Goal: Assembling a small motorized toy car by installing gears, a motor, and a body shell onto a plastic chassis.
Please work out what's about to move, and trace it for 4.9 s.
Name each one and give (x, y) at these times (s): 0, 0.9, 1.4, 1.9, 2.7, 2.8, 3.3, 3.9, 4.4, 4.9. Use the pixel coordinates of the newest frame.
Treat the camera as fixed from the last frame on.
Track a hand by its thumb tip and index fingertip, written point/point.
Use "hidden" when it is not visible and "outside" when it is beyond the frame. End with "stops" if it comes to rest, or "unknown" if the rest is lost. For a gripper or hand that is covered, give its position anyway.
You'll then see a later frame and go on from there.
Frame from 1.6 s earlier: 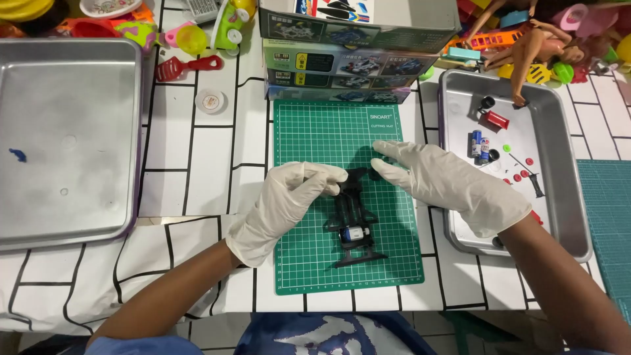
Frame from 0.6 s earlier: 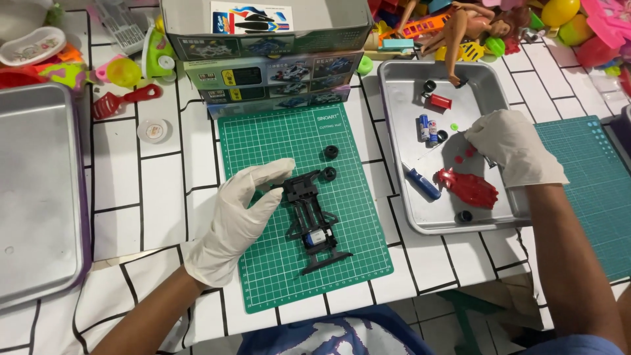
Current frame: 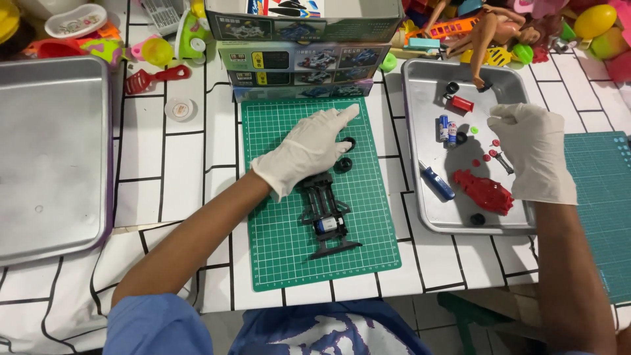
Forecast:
black toy car chassis: (325, 214) (325, 214) (325, 214) (325, 214) (325, 214) (325, 214) (325, 214) (324, 208) (317, 199) (318, 198)
black toy wheel: (348, 144) (336, 166) (317, 151) (318, 157) (322, 161) (322, 161) (331, 182) (381, 173) (352, 266) (347, 252)
thin metal axle: hidden (350, 173) (330, 161) (326, 169) hidden hidden hidden (386, 144) (345, 234) (341, 222)
left hand: (350, 146)/(357, 106) (343, 166)/(349, 148) (320, 151)/(329, 135) (319, 159)/(324, 146) (318, 167)/(313, 161) (319, 167)/(315, 159) (337, 186)/(326, 159) (331, 240)/(337, 171) (331, 230)/(305, 167) (335, 228)/(290, 184)
right hand: (493, 121)/(491, 112) (350, 175)/(348, 167) (344, 171)/(338, 159) (337, 173)/(330, 159) (333, 179)/(333, 148) (330, 178)/(332, 142) (338, 181)/(334, 157) (376, 178)/(380, 157) (363, 265)/(342, 251) (356, 258)/(338, 236)

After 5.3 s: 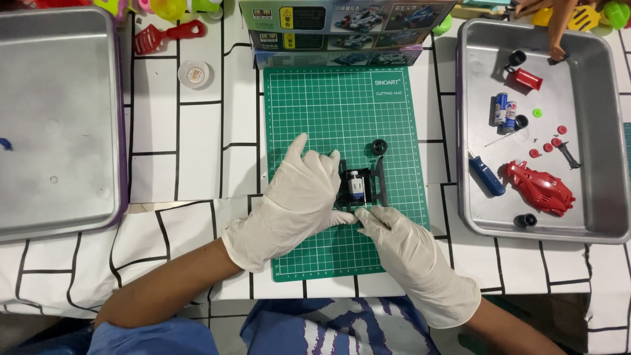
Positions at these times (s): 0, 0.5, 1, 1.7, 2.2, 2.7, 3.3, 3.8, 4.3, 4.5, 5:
black toy car chassis: (347, 187) (345, 190) (347, 188) (342, 192) stops
black toy wheel: (368, 234) (363, 222) (363, 222) (363, 222) (363, 222) (363, 222) (359, 224) (377, 213) (379, 214) (375, 212) (362, 210)
small green gear: (537, 112) (537, 112) (505, 119) (439, 133) (352, 173) (358, 174) stops
left hand: (355, 226)/(329, 151) (353, 235)/(327, 154) (354, 221)/(349, 156) (350, 184)/(344, 155) (346, 179)/(327, 172) (344, 173)/(324, 170) (346, 196)/(365, 170) (345, 210)/(358, 166) (347, 202)/(356, 169) (349, 206)/(359, 173) (356, 201)/(357, 158)
right hand: (374, 240)/(364, 212) (372, 240)/(370, 205) (541, 109)/(537, 104) (446, 135)/(434, 127) (366, 160)/(357, 162) (375, 168)/(367, 160) (358, 231)/(355, 206) (382, 219)/(377, 202) (367, 224)/(374, 201) (367, 222)/(378, 200) (400, 202)/(398, 194)

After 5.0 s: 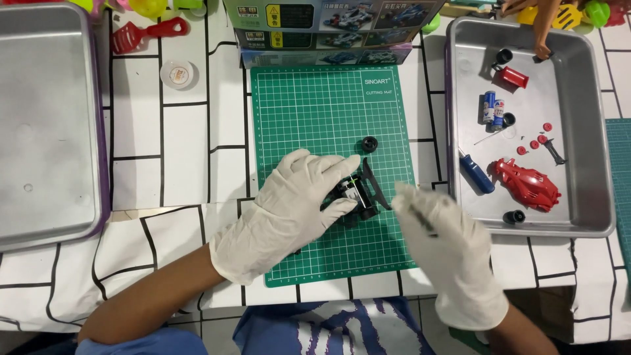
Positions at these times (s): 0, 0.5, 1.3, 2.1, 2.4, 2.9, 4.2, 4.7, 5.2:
black toy car chassis: (338, 194) (348, 197) (345, 190) (345, 190) (344, 190) (342, 189) (326, 177) stops
black toy wheel: (369, 213) (369, 213) (369, 213) (369, 213) (369, 213) (369, 213) (353, 200) (352, 198) (349, 197)
black toy wheel: (369, 144) (375, 142) (363, 153) (364, 159) (362, 159) (360, 159) (351, 152) stops
thin metal axle: (360, 195) (360, 195) (360, 195) (360, 195) (360, 195) (360, 195) (354, 177) stops
left hand: (355, 203)/(355, 159) (360, 229)/(353, 167) (362, 216)/(351, 158) (348, 212)/(358, 154) (348, 213)/(357, 155) (351, 217)/(355, 155) (323, 199)/(320, 155) stops
right hand: (400, 203)/(398, 195) (367, 148)/(369, 132) (364, 155)/(359, 149) (356, 159)/(354, 148) (355, 161)/(354, 149) (353, 159)/(353, 154) (345, 212)/(345, 142) (350, 203)/(341, 151) (347, 204)/(348, 159)

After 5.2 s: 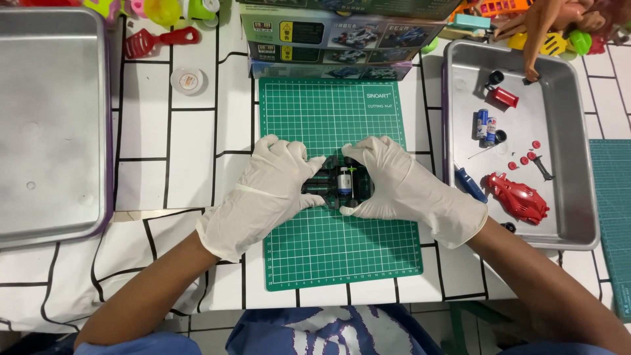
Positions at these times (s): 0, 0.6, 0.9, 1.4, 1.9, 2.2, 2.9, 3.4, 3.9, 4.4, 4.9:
black toy car chassis: (324, 183) (327, 185) (327, 185) (341, 184) (342, 184) (340, 184) (338, 186) (335, 178) stops
black toy wheel: (349, 203) (372, 208) stops
black toy wheel: (350, 161) (365, 159) stops
thin metal axle: (352, 183) (372, 188) stops
black toy wheel: (500, 136) (500, 136) (500, 136) (500, 136) (506, 139) (524, 115) (559, 69) (382, 171) (357, 174) (347, 179) (350, 179)
left hand: (319, 204)/(318, 163) (272, 228)/(289, 144) (284, 215)/(302, 147) (316, 195)/(317, 134) (315, 192)/(316, 138) (316, 192)/(316, 140) (315, 186)/(314, 139) (366, 204)/(371, 173) (342, 181)/(346, 151) (339, 186)/(327, 141) (340, 180)/(340, 164)
right hand: (346, 211)/(348, 168) (517, 163)/(527, 108) (515, 189)/(536, 165) (513, 182)/(527, 164) (505, 145)/(499, 131) (547, 104)/(542, 96) (554, 73)/(548, 74) (377, 178)/(371, 162) (355, 179)/(353, 153) (345, 184)/(348, 159) (343, 181)/(349, 157)

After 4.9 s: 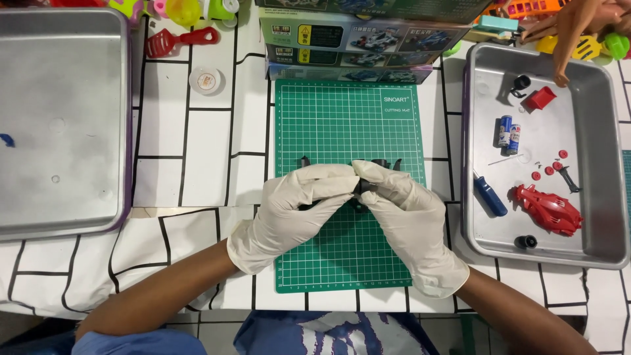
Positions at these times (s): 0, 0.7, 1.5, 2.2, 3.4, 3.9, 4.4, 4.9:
black toy wheel: (362, 186) (361, 188) (357, 190) (354, 193) (354, 213) (434, 191) (525, 170) (526, 166)
left hand: (351, 188)/(352, 173) (359, 187)/(352, 171) (350, 203)/(349, 185) (366, 199)/(358, 169) (353, 220)/(348, 201) (333, 202)/(342, 145) (283, 249)/(300, 126) (324, 202)/(310, 129)
right hand: (354, 188)/(361, 164) (355, 190)/(363, 168) (369, 198)/(370, 183) (356, 193)/(359, 169) (357, 203)/(358, 184) (442, 207)/(437, 194) (533, 159)/(527, 145) (536, 157)/(533, 165)

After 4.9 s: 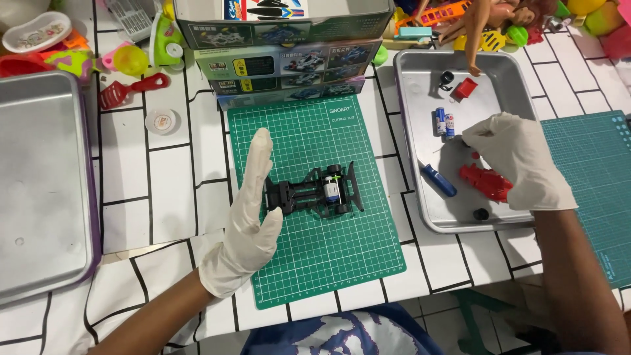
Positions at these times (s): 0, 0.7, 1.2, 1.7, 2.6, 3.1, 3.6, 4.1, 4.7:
black toy wheel: (447, 77) (447, 77) (447, 77) (414, 105) (327, 181) (302, 193) (293, 191) (306, 201) (306, 204)
left hand: (278, 207)/(255, 145) (270, 209)/(251, 141) (267, 211)/(245, 143) (263, 216)/(243, 143) (309, 208)/(308, 184) (310, 200)/(303, 172) (312, 198)/(298, 177) (310, 213)/(300, 191) (311, 216)/(304, 193)
right hand: (469, 137)/(469, 145) (484, 164)/(484, 160) (475, 186)/(487, 189) (444, 85)/(453, 73) (331, 198)/(321, 180) (315, 194)/(317, 171) (306, 198)/(306, 186) (320, 207)/(361, 196) (331, 216)/(331, 206)

